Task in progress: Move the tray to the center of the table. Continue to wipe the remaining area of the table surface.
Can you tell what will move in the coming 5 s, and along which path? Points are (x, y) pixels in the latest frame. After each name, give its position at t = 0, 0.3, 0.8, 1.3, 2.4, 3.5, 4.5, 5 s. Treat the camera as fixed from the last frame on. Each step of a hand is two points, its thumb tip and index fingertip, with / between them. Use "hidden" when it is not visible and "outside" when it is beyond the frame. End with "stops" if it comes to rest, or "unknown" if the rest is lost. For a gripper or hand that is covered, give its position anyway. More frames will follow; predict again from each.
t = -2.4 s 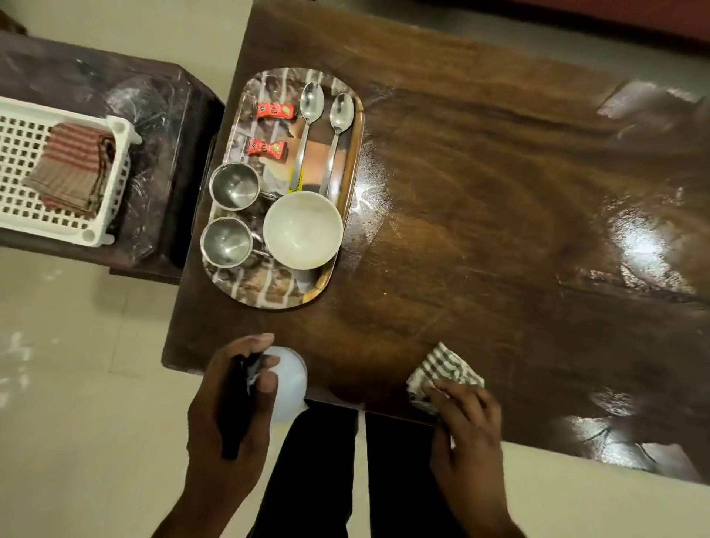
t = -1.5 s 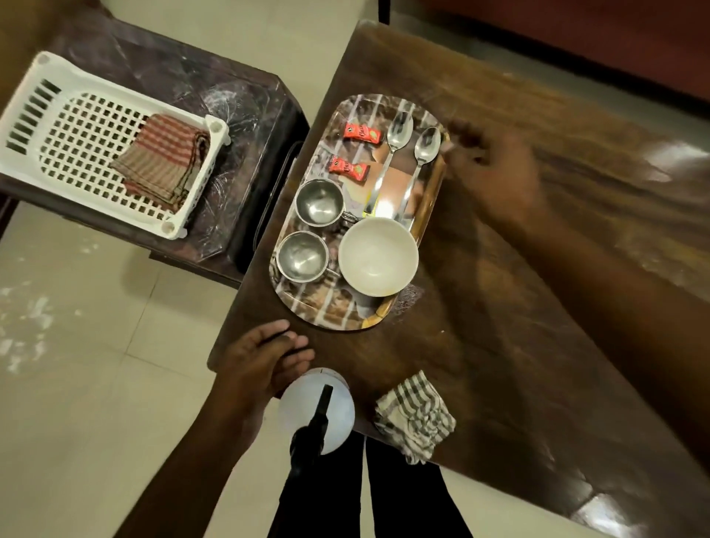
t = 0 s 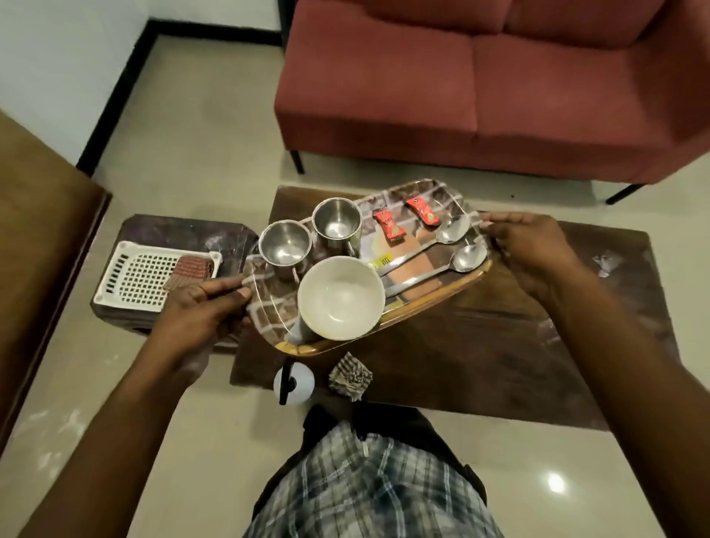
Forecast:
white spray bottle with black trigger: (293, 383) (293, 383) (293, 383) (293, 383) (293, 383) (293, 383) (304, 376) (296, 317)
green and white checked cloth: (351, 377) (351, 377) (351, 377) (351, 377) (351, 377) (351, 377) (346, 372) (363, 298)
patterned oval tray with dishes: (366, 267) (433, 280) (534, 282) (510, 290) (477, 306) stops
left hand: (249, 295)/(257, 283) (302, 268)/(313, 255) (442, 257)/(453, 249) (443, 265)/(440, 260) (423, 287)/(421, 285) (364, 361)/(367, 341) (311, 349)/(307, 329) (316, 269)/(316, 280)
right hand: (487, 234)/(479, 225) (579, 283)/(566, 270) (662, 302)/(651, 289) (599, 311)/(589, 304) (550, 320)/(545, 316) (430, 374)/(420, 353) (351, 399)/(343, 373) (369, 305)/(368, 292)

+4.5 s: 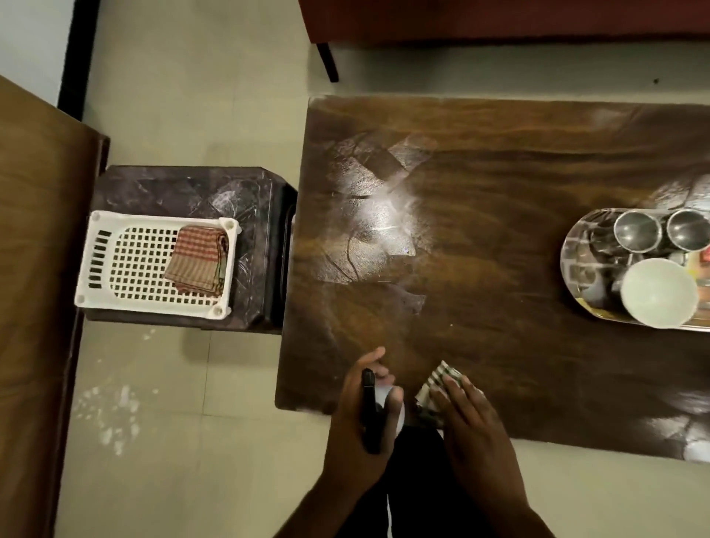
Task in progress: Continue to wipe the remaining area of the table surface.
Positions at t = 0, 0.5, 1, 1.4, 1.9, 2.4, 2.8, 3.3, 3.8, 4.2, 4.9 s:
white spray bottle with black trigger: (382, 410) (365, 300) (356, 234) (330, 225) (305, 222) (292, 225) (287, 259) (299, 298) (315, 369) (301, 392) (263, 467)
green and white checked cloth: (440, 392) (460, 278) (394, 182) (415, 124) (394, 95) (301, 116) (301, 173) (317, 171) (436, 169) (367, 277) (372, 334)
left hand: (396, 388)/(386, 353) (391, 245)/(390, 262) (381, 185)/(381, 208) (355, 177)/(355, 203) (326, 176)/(330, 197) (311, 178)/(317, 199) (313, 214)/(318, 230) (323, 255)/(329, 263) (331, 322)/(332, 328) (331, 335)/(331, 345) (301, 406)/(305, 417)
right hand: (452, 432)/(436, 394) (472, 291)/(467, 269) (395, 210)/(385, 183) (410, 141)/(416, 118) (373, 118)/(376, 97) (305, 130)/(294, 119) (317, 182)/(301, 177) (323, 207)/(309, 188) (426, 188)/(436, 162) (387, 292)/(369, 278) (396, 353)/(386, 326)

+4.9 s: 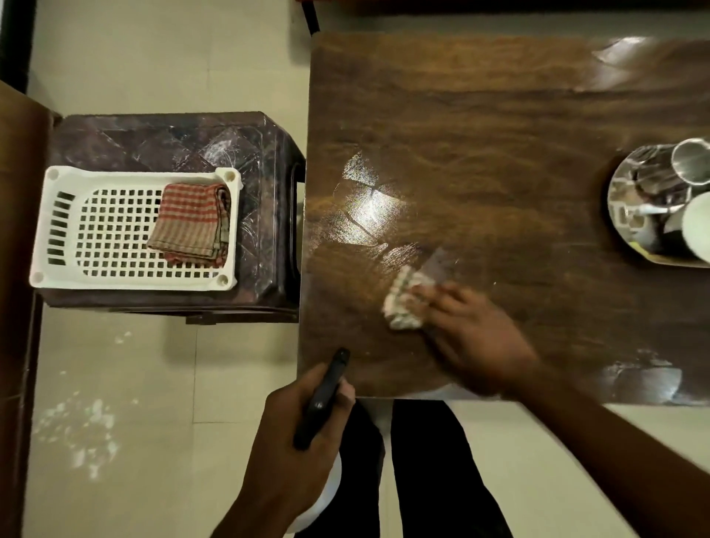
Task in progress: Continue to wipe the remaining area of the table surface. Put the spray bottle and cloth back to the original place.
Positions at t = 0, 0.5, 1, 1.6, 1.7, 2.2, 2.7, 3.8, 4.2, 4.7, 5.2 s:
white spray bottle with black trigger: (313, 460) (324, 511) outside outside (303, 535) (297, 530) outside hidden hidden outside outside
green and white checked cloth: (409, 298) (323, 373) (457, 386) (485, 235) (379, 260) (314, 272) (325, 395) hidden hidden outside (157, 212)
left hand: (347, 381)/(355, 394) (355, 428)/(360, 441) (366, 455)/(370, 470) (329, 449)/(329, 467) (320, 445)/(321, 465) (310, 442)/(311, 464) (304, 459)/(312, 465) unknown
right hand: (440, 317)/(425, 288) (343, 416)/(320, 388) (422, 415)/(435, 376) (461, 263)/(463, 229) (383, 287)/(375, 251) (331, 282)/(311, 257) (348, 423)/(314, 410) unknown

